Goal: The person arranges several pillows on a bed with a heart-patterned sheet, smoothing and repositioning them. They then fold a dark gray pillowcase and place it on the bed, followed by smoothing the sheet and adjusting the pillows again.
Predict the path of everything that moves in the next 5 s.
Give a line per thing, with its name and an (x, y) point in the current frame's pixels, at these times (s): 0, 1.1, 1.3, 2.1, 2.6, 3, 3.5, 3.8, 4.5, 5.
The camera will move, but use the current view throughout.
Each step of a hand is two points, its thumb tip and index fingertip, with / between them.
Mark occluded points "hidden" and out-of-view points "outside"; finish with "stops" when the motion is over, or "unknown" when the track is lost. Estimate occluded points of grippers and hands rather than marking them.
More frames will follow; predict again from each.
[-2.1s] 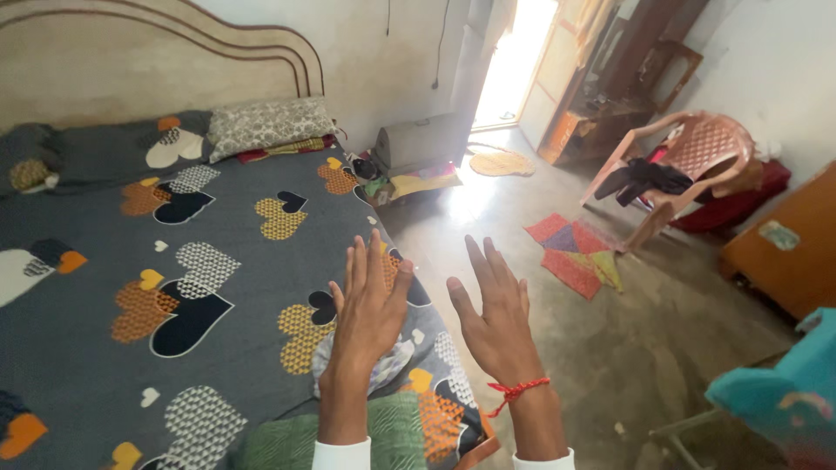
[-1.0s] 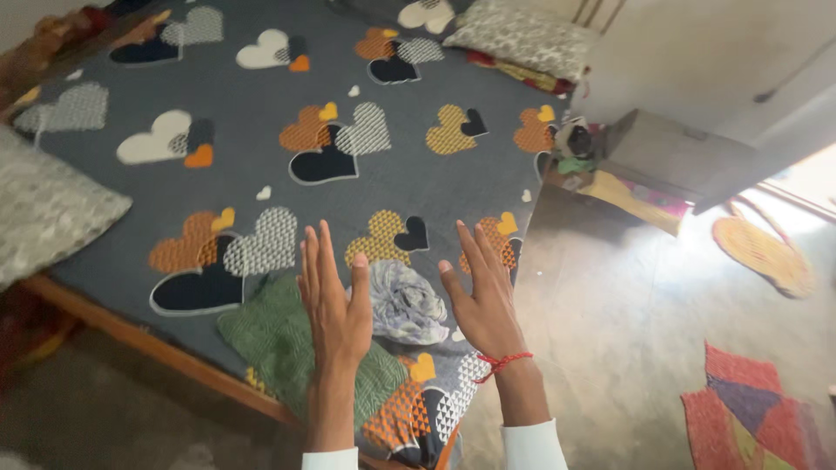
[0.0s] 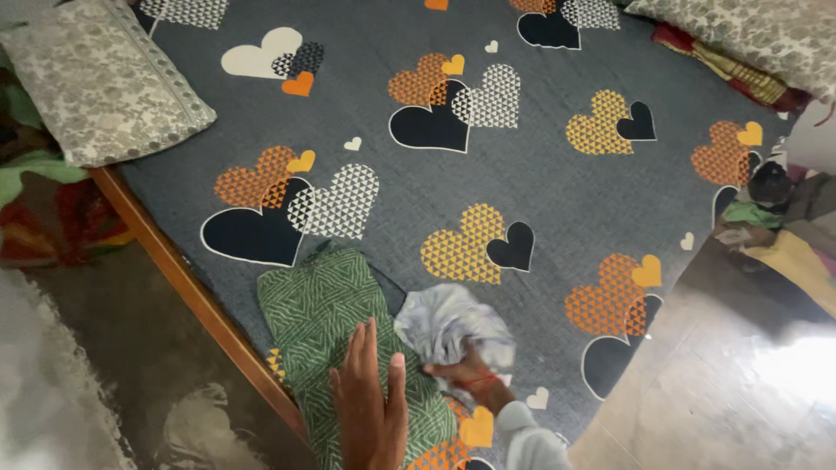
crumpled white-lilac cloth: (455, 332) (599, 298) (649, 263) (653, 140) outside outside outside outside outside hidden
cream floral pillow: (758, 31) (758, 31) (758, 31) (758, 31) (758, 31) (758, 31) (777, 64) (742, 99) (802, 61) (749, 50)
left hand: (396, 356)/(365, 323) outside/(743, 307) outside outside outside outside (811, 51)/(746, 66) (746, 103)/(704, 122) (812, 56)/(789, 63) (828, 18)/(782, 53)
right hand: (429, 367)/(465, 337) (718, 407)/(738, 332) (801, 356)/outside outside outside outside outside (832, 100)/(814, 123) outside/(825, 77) outside/(819, 7)

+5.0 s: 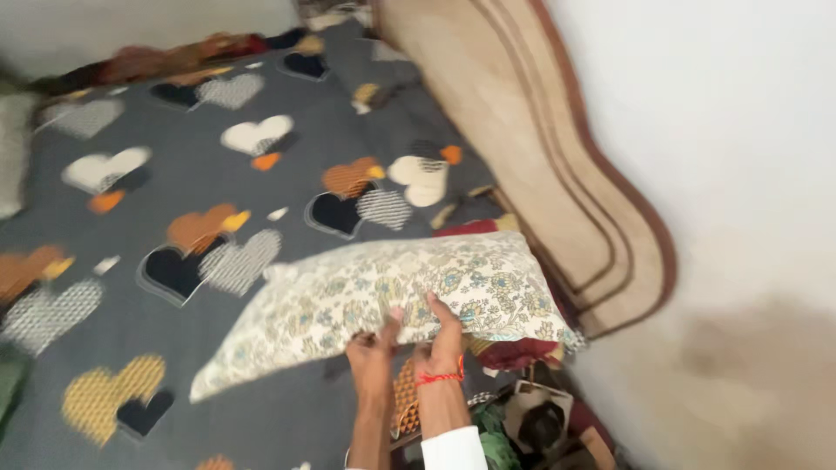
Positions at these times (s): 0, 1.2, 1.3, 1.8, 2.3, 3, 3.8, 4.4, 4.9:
cream floral pillow: (392, 300) outside outside outside outside outside outside outside outside
left hand: (389, 309)/(389, 321) outside outside outside outside outside outside outside outside
right hand: (432, 295)/(434, 284) outside outside outside outside outside outside outside outside

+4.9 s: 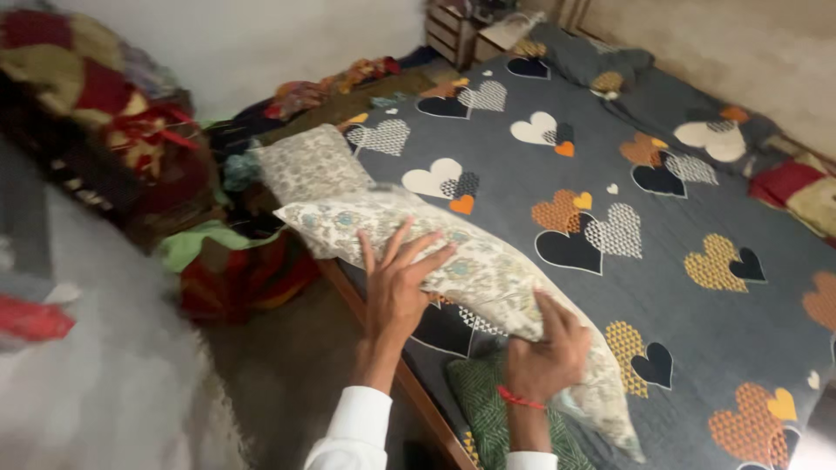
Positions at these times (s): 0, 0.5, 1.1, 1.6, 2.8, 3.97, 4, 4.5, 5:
cream floral pillow: (470, 277) (440, 273) (430, 263) (434, 290) (473, 353) outside stops
small green patterned pillow: (496, 418) (496, 418) (547, 458) (605, 408) (515, 300) stops
left hand: (425, 279)/(453, 248) (433, 353)/(441, 321) (438, 333)/(461, 305) (482, 349)/(491, 345) (429, 305)/(396, 288) (572, 451)/(585, 423) (571, 451)/(584, 423) (548, 384)/(539, 352) (562, 410)/(557, 378)
right hand: (524, 328)/(536, 293) (490, 392)/(497, 380) (514, 432)/(538, 406) (609, 396)/(624, 386) (560, 393)/(573, 404) (587, 442)/(604, 423) (587, 442)/(604, 423) outside outside

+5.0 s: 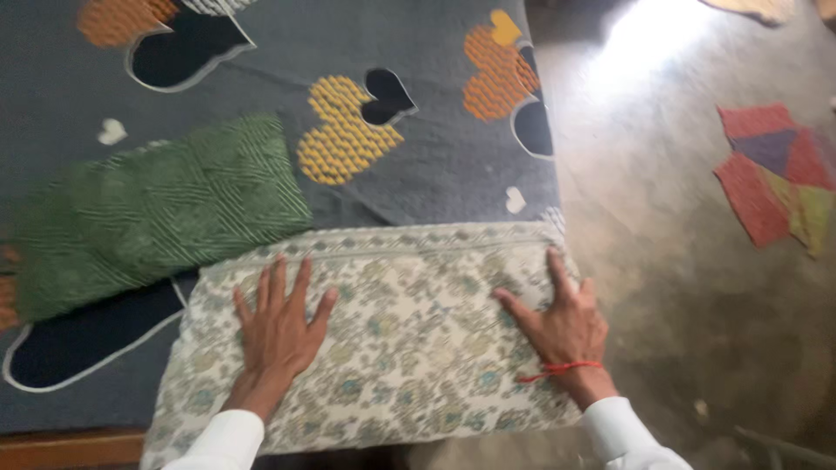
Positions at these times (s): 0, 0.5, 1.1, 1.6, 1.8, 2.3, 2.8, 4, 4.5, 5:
small green patterned pillow: (159, 213) (159, 213) (159, 213) (159, 213) (159, 213) (129, 202) (154, 200) (108, 234) (24, 326) outside
left hand: (336, 298)/(308, 262) (408, 309)/(391, 266) (342, 309)/(318, 268) (269, 277)/(245, 238) (230, 282)/(215, 223) (159, 268)/(104, 187) (143, 267)/(123, 188) (56, 299)/(87, 231) outside outside
right hand: (500, 304)/(555, 257) (423, 307)/(440, 264) (526, 290)/(551, 252) (317, 308)/(335, 258) (288, 304)/(307, 257) (228, 257)/(224, 180) (205, 221)/(174, 177) (143, 270)/(142, 236) (48, 391)/(52, 335) outside

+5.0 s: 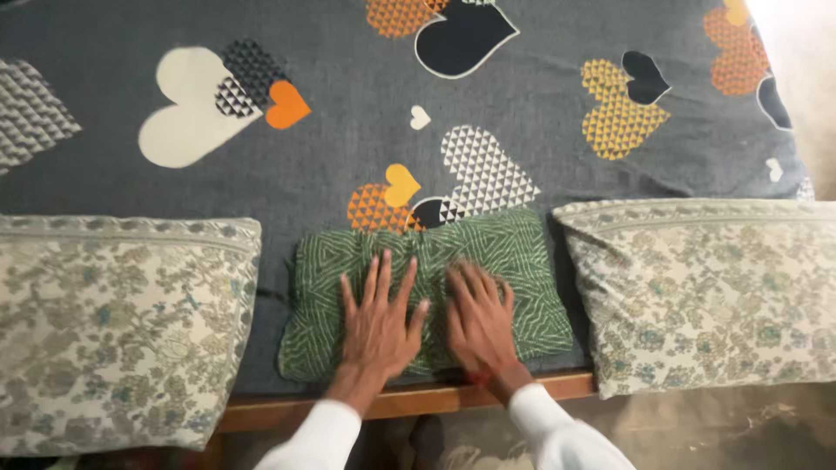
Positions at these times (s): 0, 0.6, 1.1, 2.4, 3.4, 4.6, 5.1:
left hand: (430, 294)/(414, 249) (356, 267)/(328, 234) (341, 264)/(312, 237) (408, 258)/(395, 227) (364, 277)/(337, 239) (97, 240)/(71, 206) (105, 223)/(77, 189)
right hand: (451, 298)/(449, 256) (466, 249)/(477, 215) (497, 251)/(522, 225) (409, 267)/(414, 232) (479, 265)/(497, 229) (110, 245)/(133, 208) (113, 227)/(135, 189)

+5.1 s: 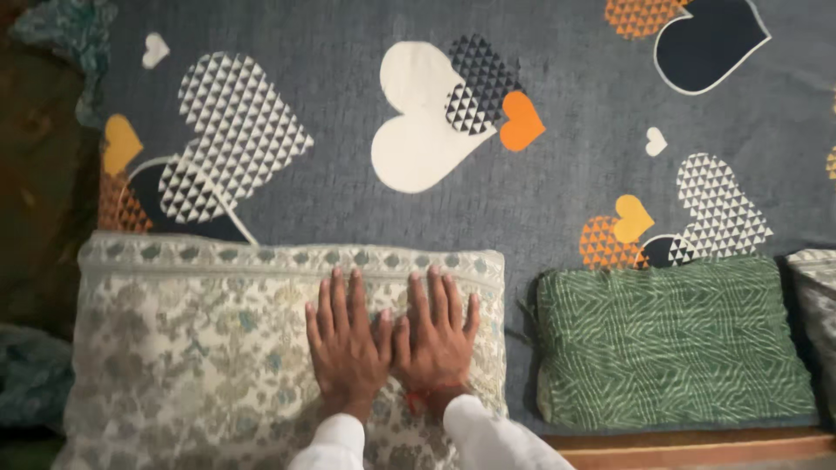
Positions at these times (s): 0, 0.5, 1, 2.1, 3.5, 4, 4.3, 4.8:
cream floral pillow: (287, 355) (287, 355) (287, 355) (287, 355) (258, 399) (285, 409) (259, 440) (259, 440)
left hand: (383, 318)/(351, 279) (383, 319)/(350, 277) (366, 337)/(330, 295) (177, 338)/(142, 284) (36, 407)/(5, 385) (106, 389)/(61, 354) (115, 402)/(33, 347) (250, 367)/(228, 301)
right hand: (399, 327)/(414, 282) (399, 323)/(414, 278) (382, 345)/(396, 298) (394, 361)/(424, 308) (411, 406)/(469, 386) (459, 402)/(504, 373) (417, 402)/(462, 360) (334, 367)/(373, 308)

